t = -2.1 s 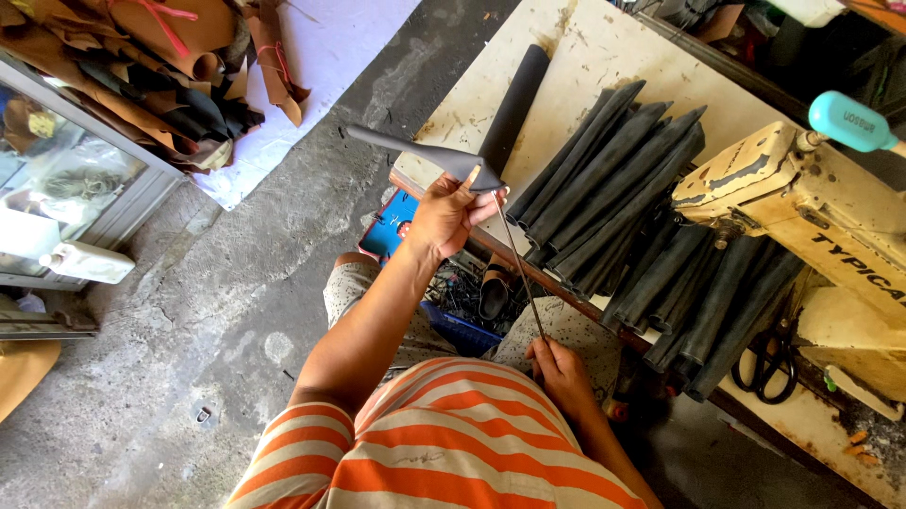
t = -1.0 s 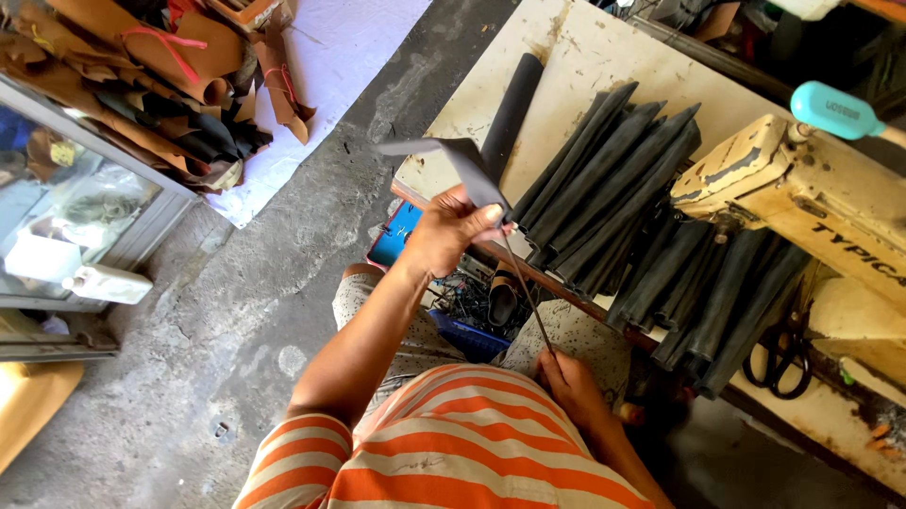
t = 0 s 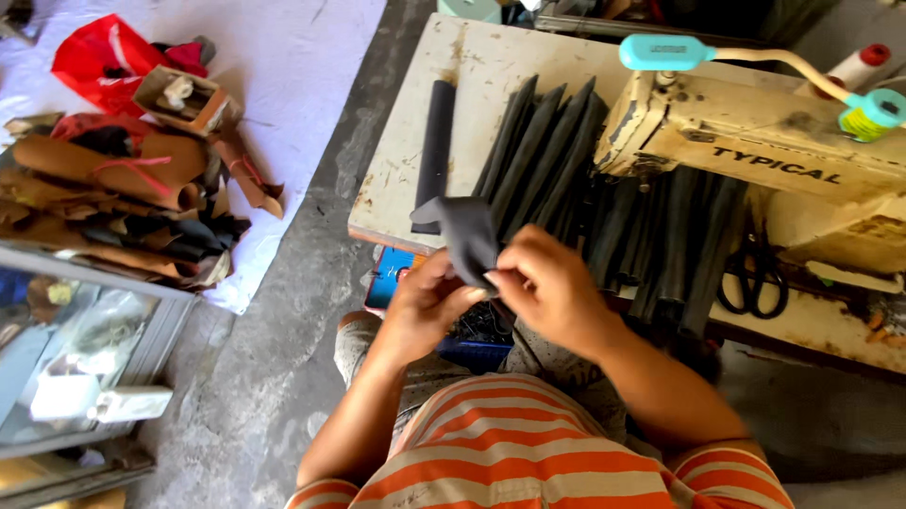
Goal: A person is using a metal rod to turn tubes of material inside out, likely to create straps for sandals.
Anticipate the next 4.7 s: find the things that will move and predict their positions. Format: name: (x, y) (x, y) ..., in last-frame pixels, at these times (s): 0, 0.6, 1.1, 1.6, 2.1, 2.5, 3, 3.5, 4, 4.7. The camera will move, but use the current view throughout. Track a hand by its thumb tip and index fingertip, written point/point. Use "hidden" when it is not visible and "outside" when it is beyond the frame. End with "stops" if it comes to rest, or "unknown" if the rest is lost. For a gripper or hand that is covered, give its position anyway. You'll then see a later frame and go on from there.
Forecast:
black leather tube: (467, 238) (500, 244) (510, 243) (525, 244) (546, 281) (522, 271) (482, 284) (495, 295) (460, 272) (495, 280)
left hand: (484, 295)/(483, 264) (462, 301)/(462, 298) (478, 301)/(485, 296) (498, 304)/(500, 300) (470, 301)/(483, 292) (508, 317)/(514, 294) (481, 317)/(477, 317) (485, 320)/(482, 311) (491, 318)/(497, 289) (504, 302)/(507, 299)
right hand: (489, 277)/(500, 279) (482, 292)/(484, 298) (510, 287)/(520, 297) (521, 306)/(521, 291) (501, 302)/(493, 295) (500, 322)/(507, 316) (480, 330)/(479, 342) (479, 328)/(490, 354) (478, 337)/(455, 291) (520, 327)/(497, 287)

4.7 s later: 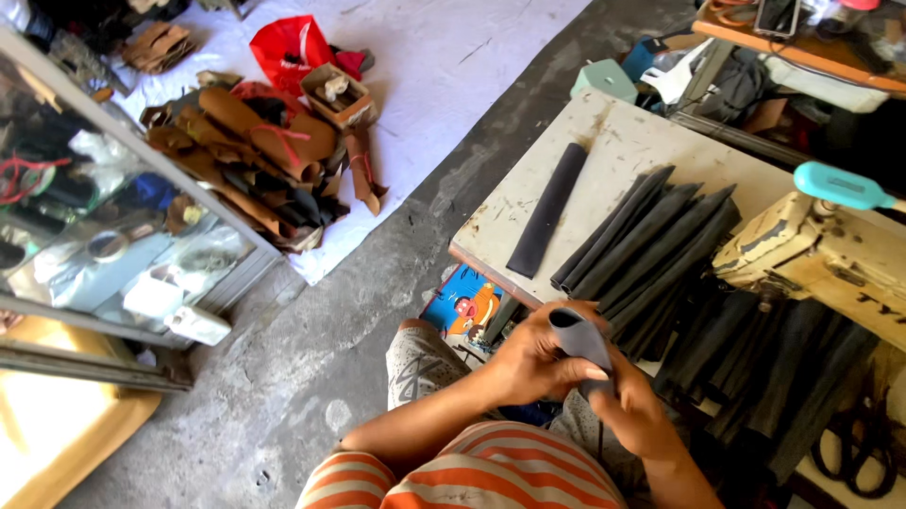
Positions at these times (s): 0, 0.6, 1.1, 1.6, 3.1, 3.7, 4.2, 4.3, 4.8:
thin metal rod: hidden hidden hidden (582, 396) (585, 386) (566, 371) (567, 377) (567, 376) (576, 371)
black leather tube: (582, 344) (568, 365) (565, 360) (544, 324) (538, 321) (520, 293) stops
left hand: (591, 367)/(590, 366) (578, 339)/(588, 324) (558, 309)/(570, 306) (522, 277)/(521, 282) (513, 268)/(518, 300) (504, 249)/(514, 226) (500, 251)/(519, 229) (500, 251)/(515, 234) (489, 254)/(509, 264)
right hand: (592, 397)/(575, 351) (564, 387)/(552, 375) (570, 421)/(568, 429) (579, 404)/(577, 428) (582, 394)/(577, 413) (567, 380)/(563, 404) (568, 386)/(567, 410) (567, 388)/(567, 412) (578, 387)/(574, 409)

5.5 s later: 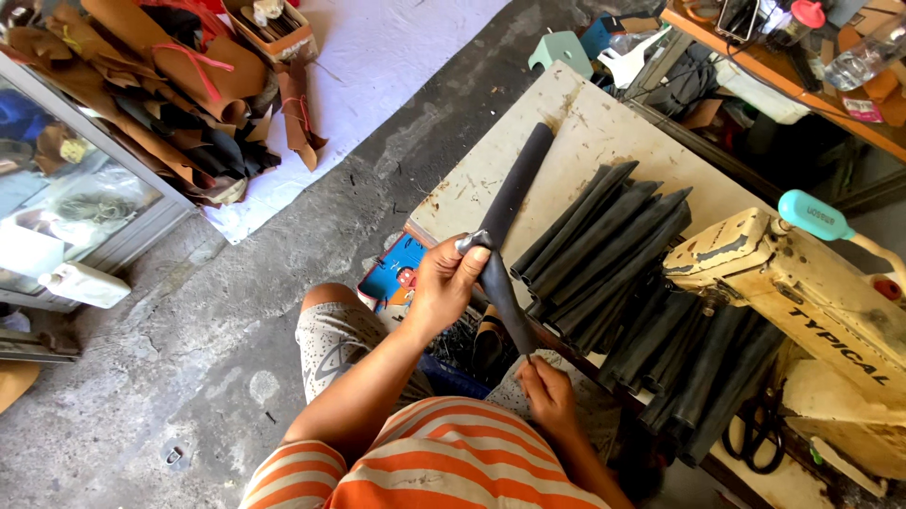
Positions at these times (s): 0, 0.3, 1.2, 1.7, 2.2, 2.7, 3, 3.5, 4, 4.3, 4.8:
thin metal rod: (528, 359) (517, 362) (508, 361) (477, 350) (484, 415) (485, 412) (487, 396) (490, 379) (520, 372) (480, 272) (512, 230)
black leather tube: (503, 297) (501, 294) (498, 211) (434, 212) (455, 231) (457, 242) (509, 226) (598, 213) (605, 235) stops
black leather tube: (517, 184) (517, 184) (517, 184) (517, 184) (517, 184) (517, 184) (517, 184) (517, 184) (485, 152) (458, 258) (483, 258)
left hand: (485, 251)/(483, 273) (479, 248)/(486, 266) (514, 232)/(512, 244) (438, 173)/(449, 186) (461, 180)/(468, 200) (470, 176)/(480, 198) (536, 241)/(532, 228) (623, 220)/(597, 183) (473, 202)/(459, 192) (470, 280)/(458, 269) (474, 315)/(484, 327)
right hand: (526, 367)/(517, 382) (514, 369)/(504, 385) (492, 284)/(479, 313) (473, 375)/(465, 386) (468, 364)/(463, 391) (470, 363)/(464, 388) (514, 359)/(500, 379) (564, 466)/(550, 469) (550, 424)/(555, 445) (499, 362)/(492, 361) (504, 328)/(497, 349)

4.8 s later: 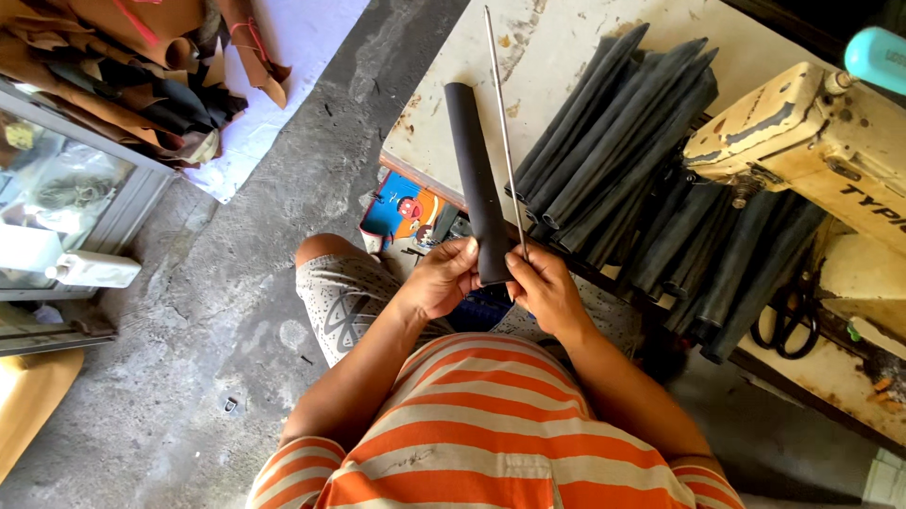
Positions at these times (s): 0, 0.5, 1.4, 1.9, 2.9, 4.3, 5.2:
thin metal rod: (505, 141) (529, 166) (540, 232) (536, 252) (525, 244) (551, 309) (543, 318)
black leather tube: (476, 181) (463, 142) (476, 107) (462, 104) (455, 114) (600, 225) (522, 317)
left hand: (477, 246)/(490, 256) (471, 196)/(476, 202) (492, 144)/(498, 152) (480, 146)/(486, 145) (482, 147)/(485, 143) (542, 239)/(543, 212) (532, 252)/(527, 253)
right hand: (511, 254)/(506, 277) (536, 283)/(531, 304) (569, 311)/(557, 335) (570, 317)/(562, 338) (557, 313)/(550, 340) (566, 239)/(557, 230) (549, 244)/(560, 254)

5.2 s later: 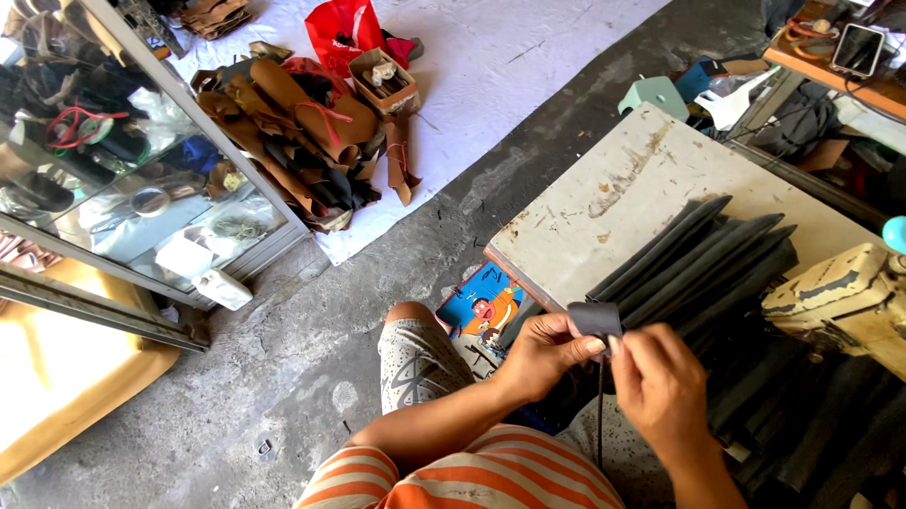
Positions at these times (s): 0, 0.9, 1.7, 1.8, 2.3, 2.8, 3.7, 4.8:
thin metal rod: (600, 410) (597, 418) (597, 430) (603, 451) hidden hidden hidden hidden
black leather tube: (596, 320) (585, 341) (571, 315) (607, 299) (626, 328) (530, 318) (551, 394) (590, 346)
left hand: (600, 347)/(595, 348) (589, 364)/(580, 365) (585, 362)/(580, 369) (580, 370)/(571, 371) (579, 383)/(586, 369) (581, 368)/(589, 383) (559, 347)/(570, 337) (581, 376)/(567, 381)
right hand: (616, 343)/(625, 356) (602, 352)/(613, 371) (574, 347)/(567, 337) (582, 351)/(566, 340) (575, 394)/(559, 409) (579, 381)/(561, 366) (579, 370)/(562, 367) (565, 387)/(564, 406)

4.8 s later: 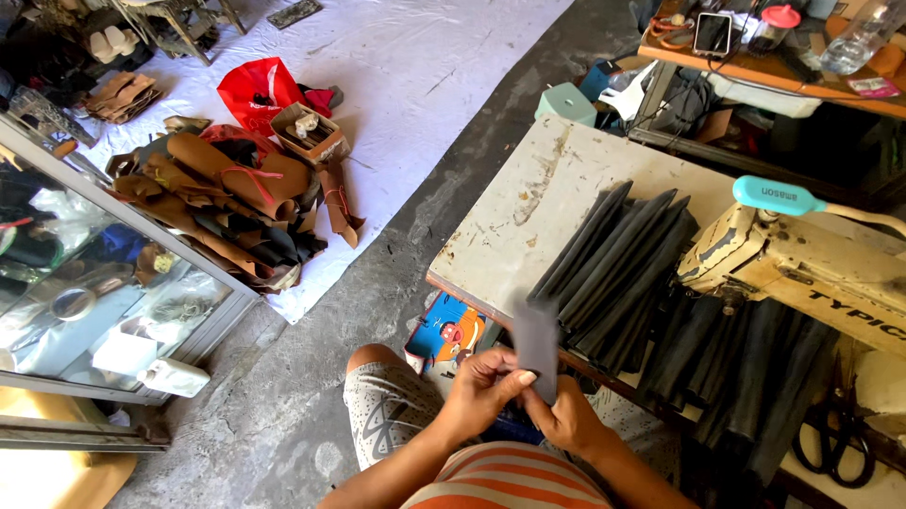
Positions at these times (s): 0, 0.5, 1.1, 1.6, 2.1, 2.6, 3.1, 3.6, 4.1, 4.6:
black leather tube: (537, 346) (532, 337) (554, 388) (497, 327) (494, 320) (489, 322) (499, 331) (498, 327) (502, 316) (502, 324)
left hand: (531, 377)/(521, 385) (542, 358)/(538, 354) (556, 366)/(559, 364) (485, 301)/(480, 300) (478, 287)/(478, 282) (462, 284)/(475, 284) (474, 294)/(480, 312) (468, 289)/(476, 310) (467, 292)/(467, 256) (479, 297)/(483, 304)
right hand: (524, 392)/(530, 411) (534, 382)/(527, 375) (553, 421)/(564, 447) (550, 412)/(549, 433) (553, 409)/(551, 429) (560, 406)/(560, 426) (565, 405)/(569, 423) (559, 398)/(571, 419) (552, 404)/(551, 425) (552, 404)/(553, 427)

